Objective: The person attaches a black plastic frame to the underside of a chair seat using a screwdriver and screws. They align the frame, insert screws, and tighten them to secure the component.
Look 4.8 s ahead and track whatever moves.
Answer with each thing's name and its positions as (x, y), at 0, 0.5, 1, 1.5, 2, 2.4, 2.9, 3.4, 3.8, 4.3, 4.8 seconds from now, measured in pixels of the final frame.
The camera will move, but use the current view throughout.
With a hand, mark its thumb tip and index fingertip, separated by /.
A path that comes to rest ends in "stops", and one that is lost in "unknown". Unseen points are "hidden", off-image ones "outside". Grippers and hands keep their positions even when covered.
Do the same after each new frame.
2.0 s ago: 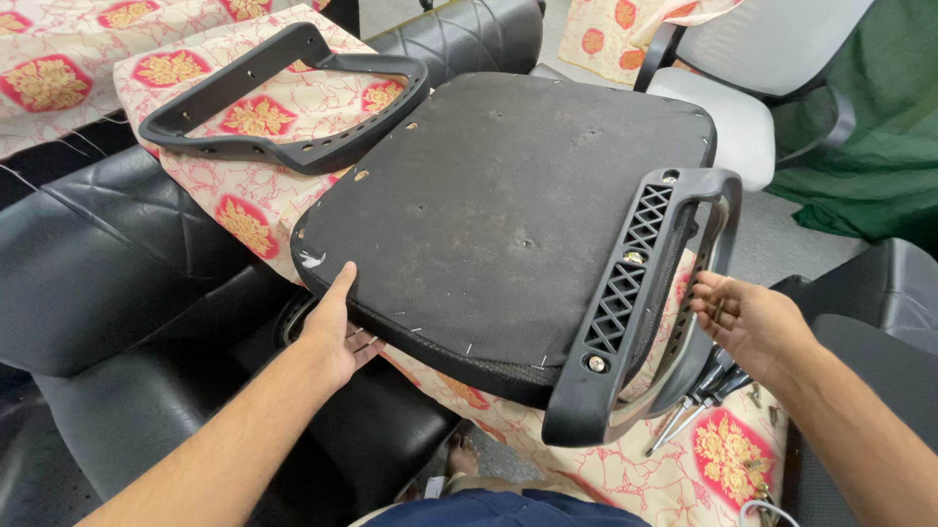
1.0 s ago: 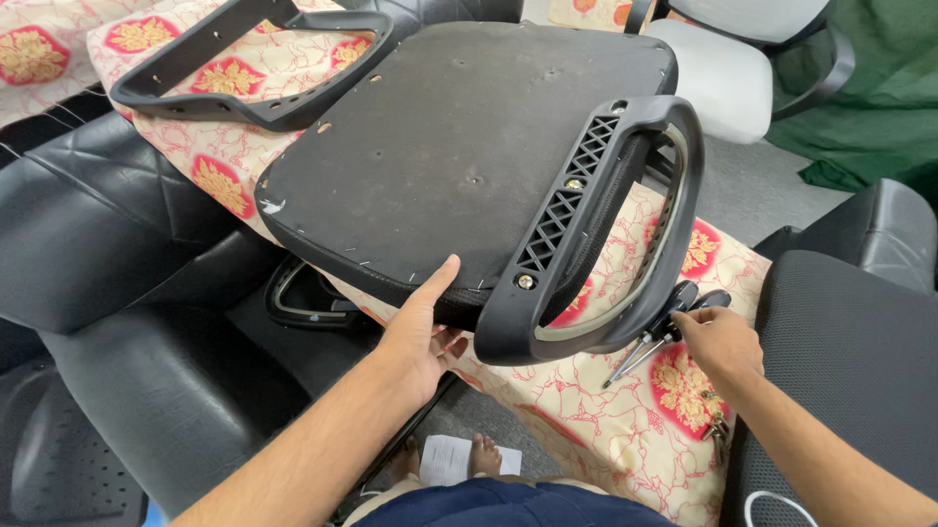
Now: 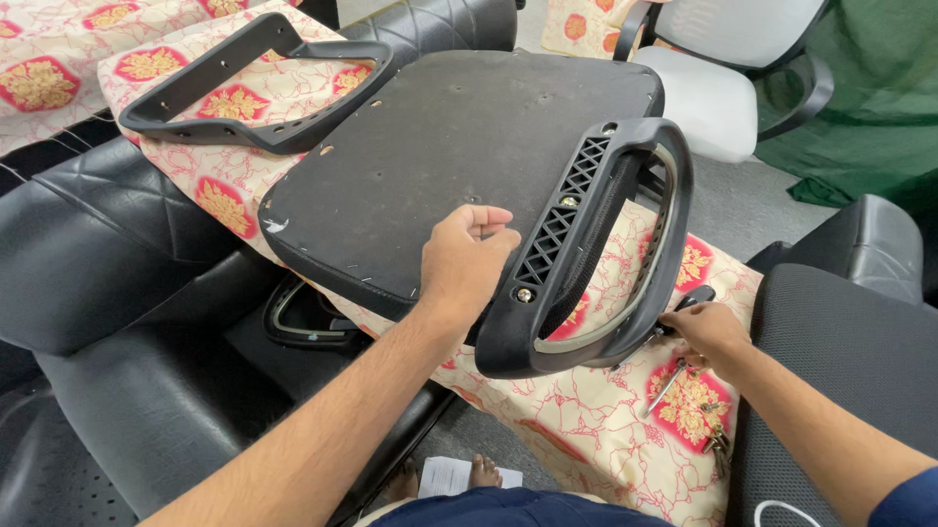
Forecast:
large black-handled screwdriver: (671, 319) (665, 324) (693, 291) (495, 146) (462, 51) (483, 16) (516, 39) (529, 45) (528, 47) (542, 46) (546, 45)
black plastic armrest frame with lattice: (583, 236) (583, 236) (583, 236) (583, 236) (569, 236) (570, 223) stops
brass screw: (567, 202) (567, 202) (567, 202) (567, 202) (567, 202) (567, 202) (567, 202) (555, 189) stops
left hand: (511, 238)/(504, 222) (496, 258)/(496, 245) (501, 235)/(499, 229) (519, 125)/(535, 153) (493, 63)/(492, 54) (517, 26)/(510, 10) (548, 57)/(538, 49) (560, 63)/(549, 52) (558, 67)/(544, 61) (575, 75)/(556, 54) (584, 80)/(560, 53)
right hand: (662, 318)/(669, 333) (673, 316)/(668, 328) (698, 278)/(699, 301) (603, 157)/(592, 171) (550, 204)/(545, 222) (553, 203)/(558, 214) (550, 202)/(557, 212) (551, 204)/(557, 217) (551, 204)/(560, 215) (542, 212)/(545, 216) (541, 212)/(546, 212)

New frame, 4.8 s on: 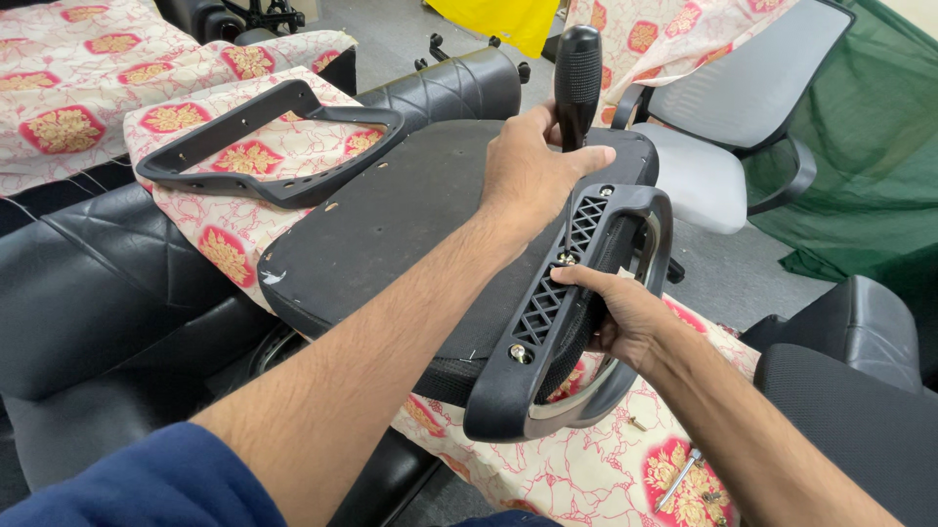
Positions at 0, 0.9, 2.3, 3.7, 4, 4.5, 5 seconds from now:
large black-handled screwdriver: (575, 135) (581, 132) (578, 135) (582, 138) (584, 136) (576, 137) (597, 140)
left hand: (604, 162)/(581, 135) (619, 149)/(589, 115) (608, 146)/(584, 104) (615, 153)/(589, 97) (603, 148)/(581, 68) (612, 147)/(580, 82) (606, 163)/(601, 114)

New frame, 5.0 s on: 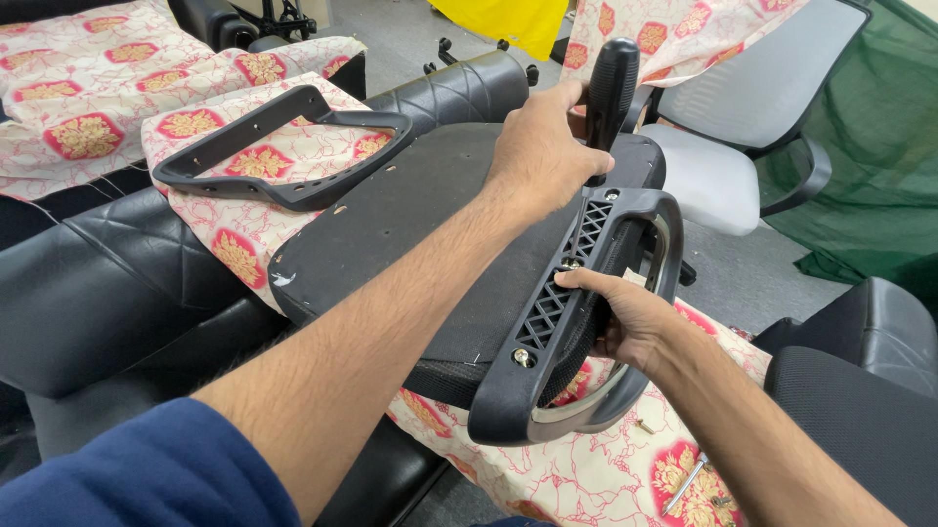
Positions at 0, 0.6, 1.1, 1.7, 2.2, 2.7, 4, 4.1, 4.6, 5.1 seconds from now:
large black-handled screwdriver: (599, 142) (594, 140) (597, 137) (591, 142) (594, 143) (589, 141) (602, 142) (601, 141) (539, 147) (467, 221)
left hand: (608, 165)/(603, 116) (611, 158)/(596, 127) (618, 156)/(604, 131) (599, 167)/(595, 117) (609, 166)/(595, 134) (614, 153)/(595, 122) (620, 164)/(611, 131) (620, 165)/(604, 124) (556, 166)/(545, 132) (486, 221)/(474, 199)
right hand: (560, 282)/(566, 286) (561, 283)/(563, 290) (560, 285)/(563, 290) (561, 284)/(566, 286) (559, 283)/(565, 289) (558, 283)/(565, 288) (562, 284)/(562, 290) (562, 283)/(564, 289) (571, 277)/(565, 290) (541, 313)/(542, 317)

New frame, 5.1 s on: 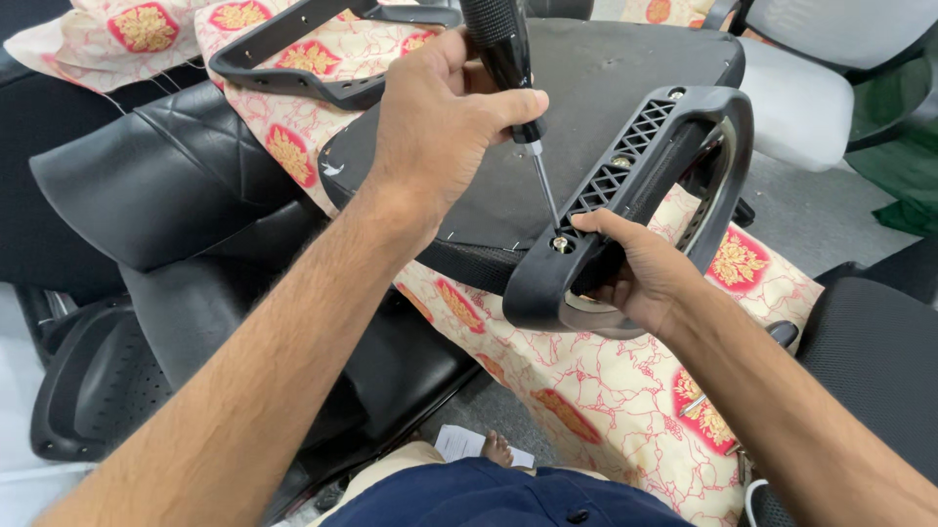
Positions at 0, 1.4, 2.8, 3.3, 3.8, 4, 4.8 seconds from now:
large black-handled screwdriver: (517, 97) (534, 105) (586, 91) (592, 90) (594, 91) (599, 90) (604, 94)
black plastic armrest frame with lattice: (630, 196) (617, 214) stops
brass screw: (560, 243) (542, 259) stops
left hand: (538, 95)/(527, 73) (562, 121)/(554, 71) (620, 117)/(624, 35) (625, 109)/(617, 41) (630, 109)/(609, 55) (624, 103)/outside (654, 76)/(614, 13)
right hand: (580, 223)/(580, 231) (574, 234)/(582, 242) (574, 236)/(577, 245) stops

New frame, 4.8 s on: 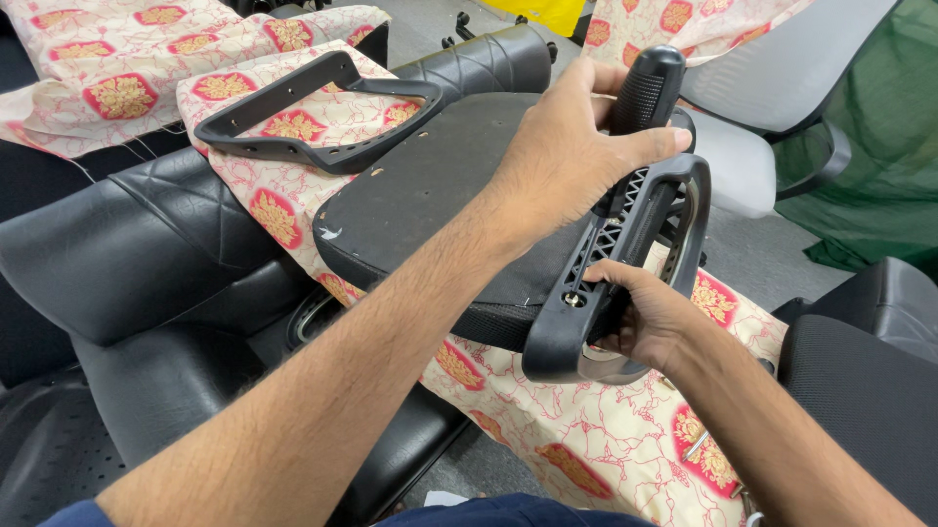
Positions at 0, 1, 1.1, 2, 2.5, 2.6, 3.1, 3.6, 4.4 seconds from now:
large black-handled screwdriver: (627, 154) (634, 151) (636, 152) (601, 156) (612, 158) (601, 157) (598, 159) (592, 163) (593, 165)
left hand: (675, 141)/(630, 89) (678, 128)/(645, 76) (678, 122)/(654, 69) (631, 142)/(606, 30) (636, 172)/(633, 77) (634, 169)/(614, 72) (628, 185)/(606, 119) (629, 183)/(601, 137) (619, 203)/(610, 142)

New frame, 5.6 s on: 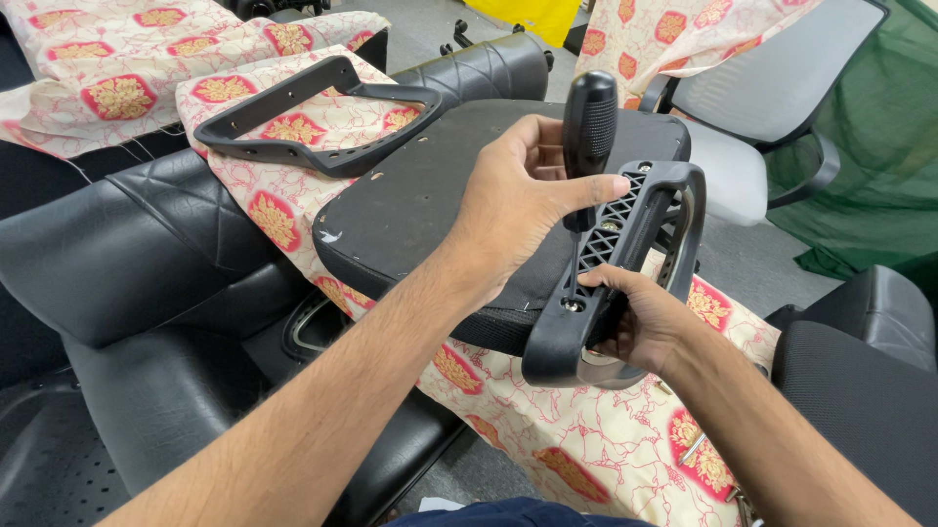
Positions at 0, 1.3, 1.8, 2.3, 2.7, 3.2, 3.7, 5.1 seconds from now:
large black-handled screwdriver: (583, 173) (595, 172) (588, 169) (600, 175) (588, 176) (611, 181) stops
left hand: (621, 187)/(591, 140) (619, 202)/(596, 169) (606, 203)/(600, 167) (624, 213)/(602, 194) (607, 221)/(598, 194) (645, 213)/(613, 192) (630, 216)/(621, 193) (625, 222)/(632, 181)

